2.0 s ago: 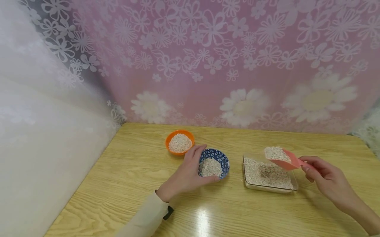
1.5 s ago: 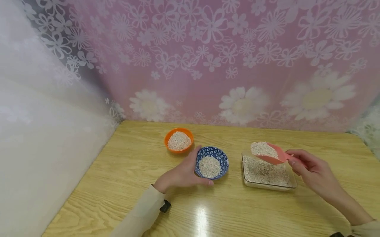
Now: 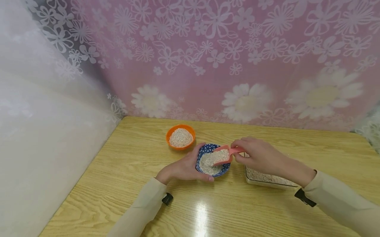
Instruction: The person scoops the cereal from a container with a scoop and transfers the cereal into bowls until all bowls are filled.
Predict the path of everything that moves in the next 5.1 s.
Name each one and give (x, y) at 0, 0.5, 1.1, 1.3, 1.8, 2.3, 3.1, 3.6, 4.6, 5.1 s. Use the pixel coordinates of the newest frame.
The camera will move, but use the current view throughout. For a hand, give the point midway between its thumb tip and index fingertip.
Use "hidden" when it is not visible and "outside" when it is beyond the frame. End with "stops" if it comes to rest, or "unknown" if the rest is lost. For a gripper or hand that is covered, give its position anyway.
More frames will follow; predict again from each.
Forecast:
pink plastic scoop: (225, 155) (228, 150) (228, 153) (226, 153) (227, 154) (253, 150) (273, 170) (291, 167) (287, 171) (280, 173)
left hand: (213, 159) (212, 159) (213, 158) (213, 158) (213, 158) (226, 150) (260, 165) (264, 165) (260, 163) (260, 164)
right hand: (237, 153) (239, 150) (241, 151) (239, 154) (243, 153) (271, 154) (290, 171) (307, 166) (297, 169) (291, 173)

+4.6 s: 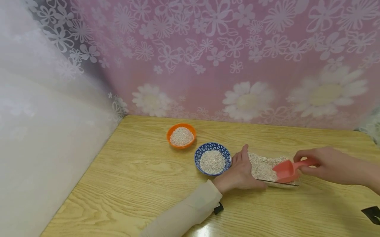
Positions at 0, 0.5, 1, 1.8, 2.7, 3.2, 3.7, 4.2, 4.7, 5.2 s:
pink plastic scoop: (289, 170) (281, 172) (271, 170) (285, 161) (278, 149) (259, 148) (234, 150) (229, 150) (225, 155) (228, 150)
left hand: (261, 162) (261, 163) (261, 163) (262, 162) (221, 154) (214, 157) stops
right hand: (298, 168) (292, 173) (282, 173) (303, 164) (296, 154) (277, 152) (249, 149) (239, 148) (233, 154) (241, 150)

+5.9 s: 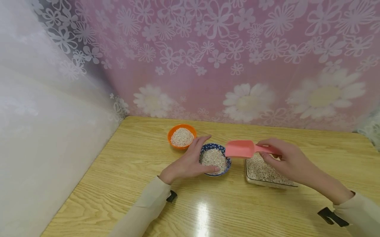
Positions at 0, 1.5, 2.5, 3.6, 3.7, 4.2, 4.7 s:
pink plastic scoop: (245, 149) (288, 159) (272, 164) (277, 163) (279, 160) (291, 149) (286, 148)
left hand: (220, 151) (267, 163) unknown
right hand: (262, 151) (304, 161) (286, 165) (294, 164) (297, 162) (308, 155) (304, 153)

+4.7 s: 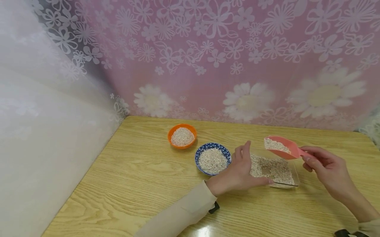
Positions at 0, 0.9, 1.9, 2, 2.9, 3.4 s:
pink plastic scoop: (286, 147) (260, 149) (229, 149) (228, 149) (274, 152) (281, 166)
left hand: (265, 158) (222, 154) unknown
right hand: (304, 153) (278, 151) (238, 148) (238, 147) (290, 153) (294, 166)

